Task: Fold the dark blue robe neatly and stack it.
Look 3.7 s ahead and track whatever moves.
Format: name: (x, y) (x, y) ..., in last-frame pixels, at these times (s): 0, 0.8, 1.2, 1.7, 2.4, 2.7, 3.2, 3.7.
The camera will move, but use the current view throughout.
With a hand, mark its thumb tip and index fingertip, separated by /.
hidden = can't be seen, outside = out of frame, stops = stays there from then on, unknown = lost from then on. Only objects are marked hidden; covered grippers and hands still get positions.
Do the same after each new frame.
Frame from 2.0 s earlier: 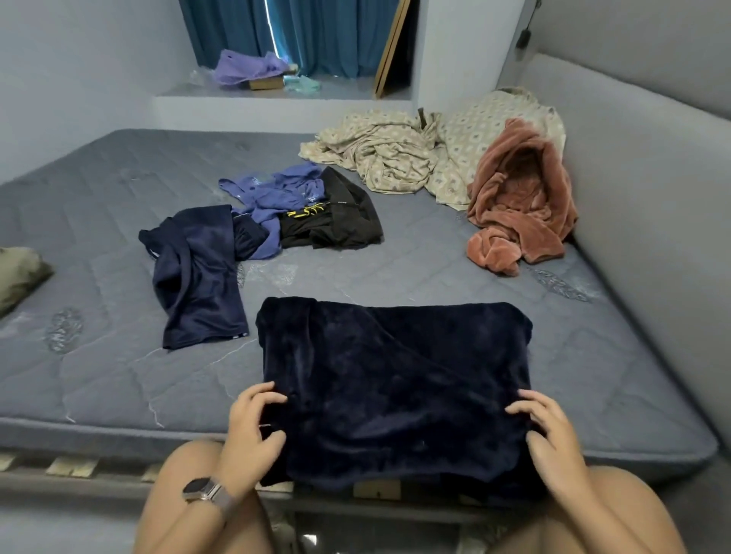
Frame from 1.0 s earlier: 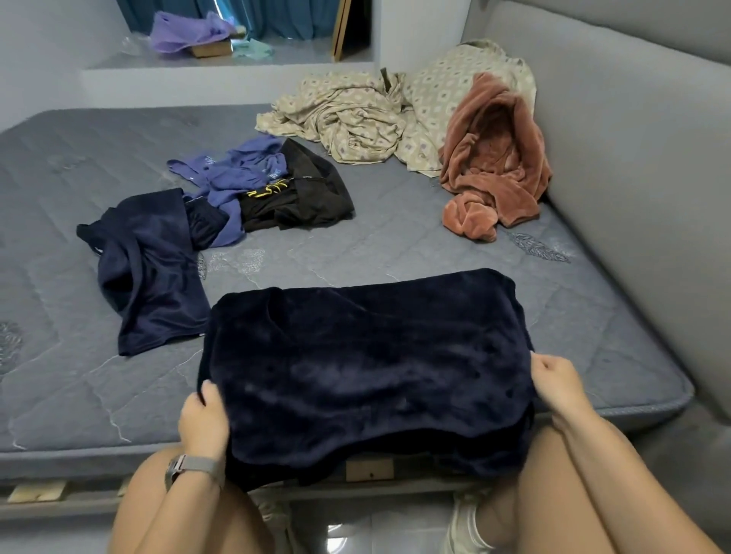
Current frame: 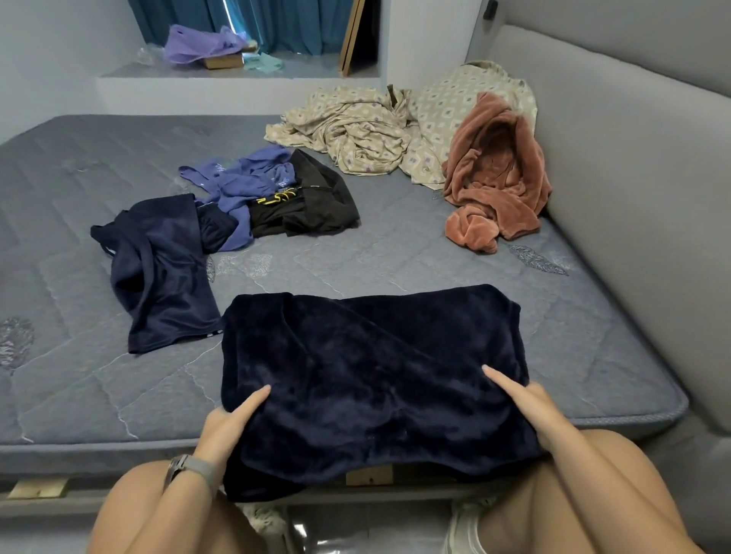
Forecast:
dark blue plush robe: (377, 386) (305, 368) (304, 365) (313, 371) (305, 336) (198, 289) outside outside
left hand: (275, 389)/(264, 395) (233, 324)/(274, 327) (275, 368)/(246, 332) (272, 351)/(275, 353) (275, 341)/(259, 326) (141, 294)/(135, 302) outside outside
right hand: (476, 371)/(488, 378) (247, 318)/(272, 301) (265, 365)/(276, 320) (326, 343)/(366, 332) (328, 330)/(335, 330) (222, 266)/(251, 239) outside outside

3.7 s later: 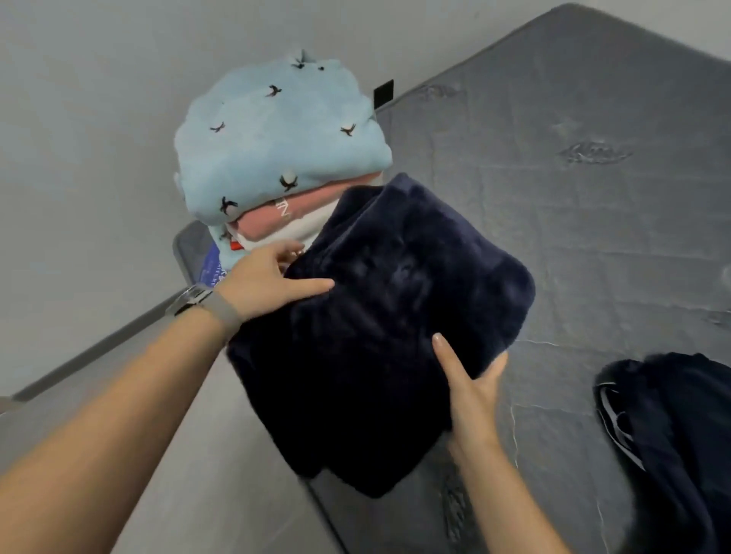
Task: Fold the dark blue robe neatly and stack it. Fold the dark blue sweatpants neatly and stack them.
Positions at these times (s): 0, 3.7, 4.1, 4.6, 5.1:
dark blue sweatpants with white stripes: (674, 445) hidden outside outside hidden

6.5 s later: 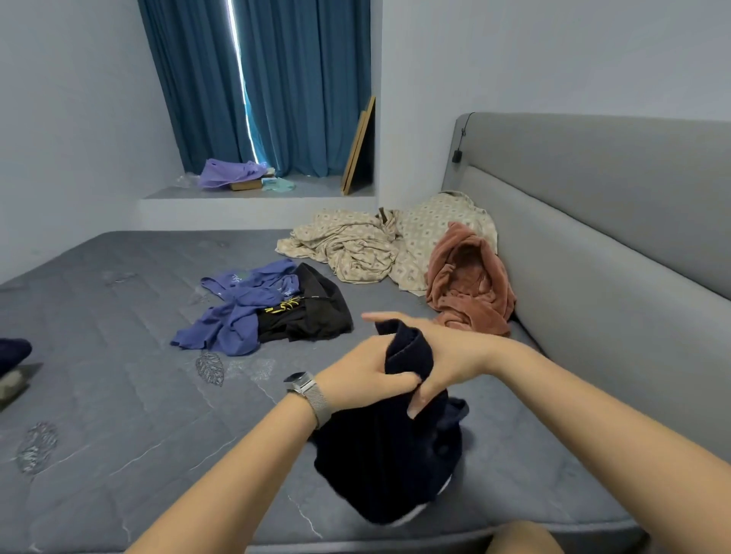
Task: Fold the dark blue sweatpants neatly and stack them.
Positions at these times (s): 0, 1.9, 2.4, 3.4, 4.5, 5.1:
dark blue sweatpants with white stripes: (388, 445) (371, 403) (372, 421) (347, 402) (331, 411) (359, 415)
left hand: (418, 375)/(421, 360) (321, 477)/(327, 467) (306, 525)/(319, 514) (330, 470)/(323, 484) (296, 494)/(320, 471) (286, 424)/(257, 418)
right hand: (407, 413)/(360, 323) (423, 451)/(420, 411) (427, 506)/(416, 488) (336, 535)/(313, 485) (333, 397)/(334, 408) (404, 428)/(412, 426)

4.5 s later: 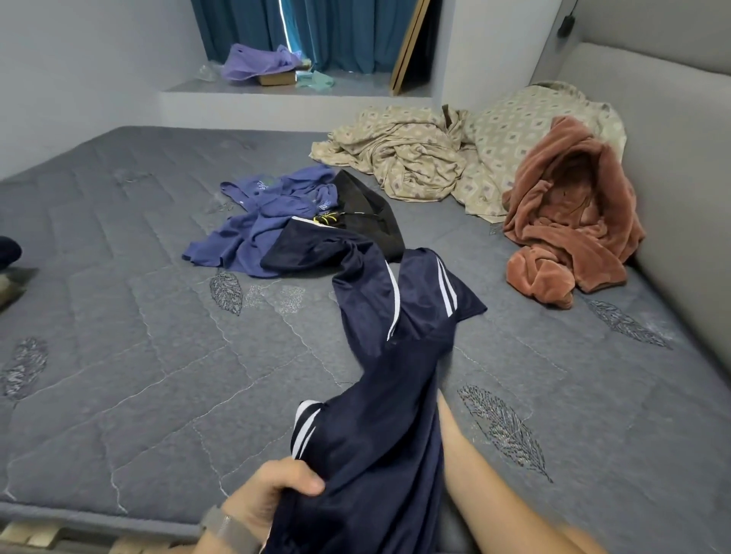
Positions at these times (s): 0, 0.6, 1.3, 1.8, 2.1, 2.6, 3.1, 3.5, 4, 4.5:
dark blue sweatpants with white stripes: (388, 383) (416, 377) (443, 341) (418, 369) (413, 369) (400, 385) (389, 390) (392, 393) (374, 401) (372, 398)
left hand: (333, 539)/(371, 482) (317, 378)/(280, 365) (302, 365)/(298, 358) (290, 380)/(228, 352) (332, 416)/(347, 371) (234, 408)/(262, 388) (423, 453)/(411, 399) (440, 371)/(398, 338) (361, 348)/(363, 360) (263, 376)/(256, 363)
right hand: (389, 357)/(388, 371) (479, 401)/(487, 397) (558, 339)/(598, 329) (531, 379)/(574, 392) (520, 368)/(574, 387) (551, 385)/(546, 366) (565, 380)/(577, 388) (428, 438)/(398, 415) (541, 388)/(555, 405) (538, 380)/(529, 394)

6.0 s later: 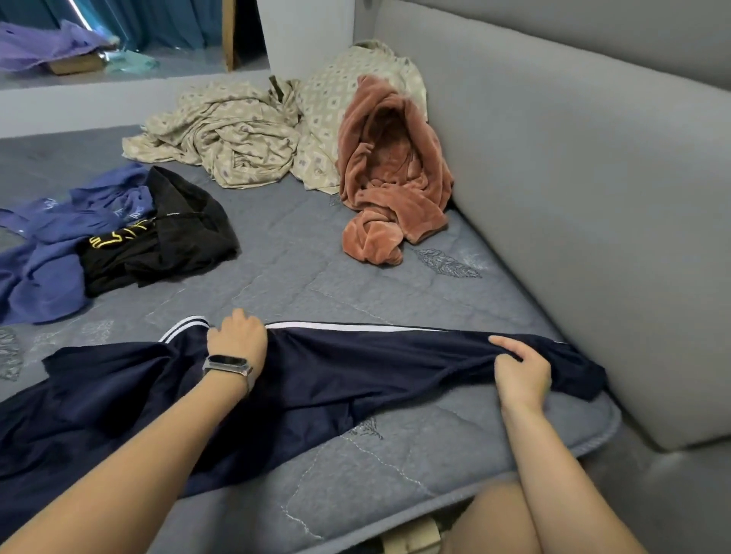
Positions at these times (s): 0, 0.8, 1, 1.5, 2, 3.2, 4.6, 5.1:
dark blue sweatpants with white stripes: (263, 400) (270, 383) (279, 381) (250, 402) (227, 392) (262, 380) (289, 389) (272, 391)
left hand: (246, 330)/(249, 327) (291, 402)/(287, 357) (277, 374)/(273, 341) (124, 403)/(106, 446) (252, 376)/(258, 390) (192, 448)/(235, 392) (315, 456)/(314, 427) (312, 457)/(319, 421)
right hand: (505, 365)/(491, 342) (516, 341)/(515, 297) (476, 354)/(513, 312) (367, 363)/(351, 338) (333, 312)/(326, 306) (496, 323)/(509, 272) (526, 323)/(516, 323) (535, 309)/(543, 307)

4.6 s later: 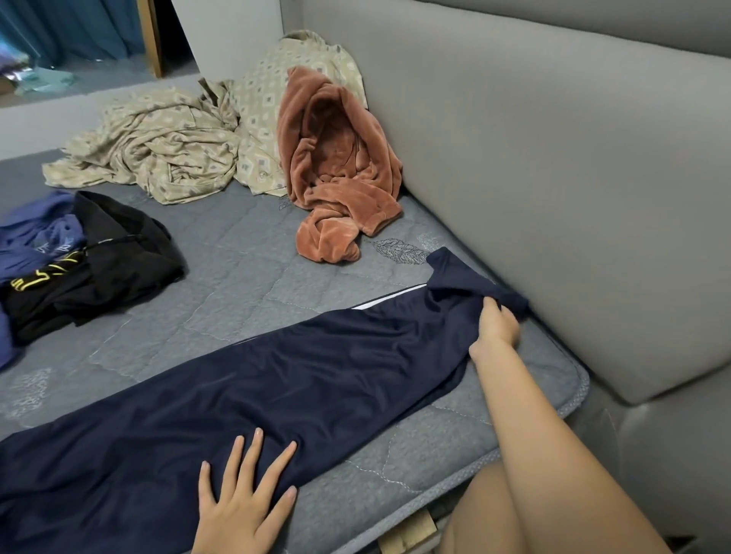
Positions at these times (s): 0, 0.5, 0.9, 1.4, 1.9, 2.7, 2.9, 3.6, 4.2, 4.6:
dark blue sweatpants with white stripes: (251, 411) (231, 418) (232, 420) (235, 423) (162, 458) (175, 459) (171, 456) (161, 468) (175, 461) (177, 462)
left hand: (288, 476)/(287, 445) (283, 479)/(289, 438) (279, 471)/(282, 436) (280, 474)/(286, 440) (205, 408)/(241, 405) (185, 421)/(140, 403) (193, 430)/(173, 421) (181, 434)/(169, 472) (179, 441)/(152, 426) outside
right hand: (486, 301)/(478, 302) (492, 286)/(499, 283) (539, 295)/(539, 280) (502, 300)/(509, 305) (301, 335)/(311, 346) (262, 482)/(244, 435) (248, 449)/(244, 409) (216, 499)/(210, 487) (260, 447)/(276, 394) (251, 526)/(224, 472)

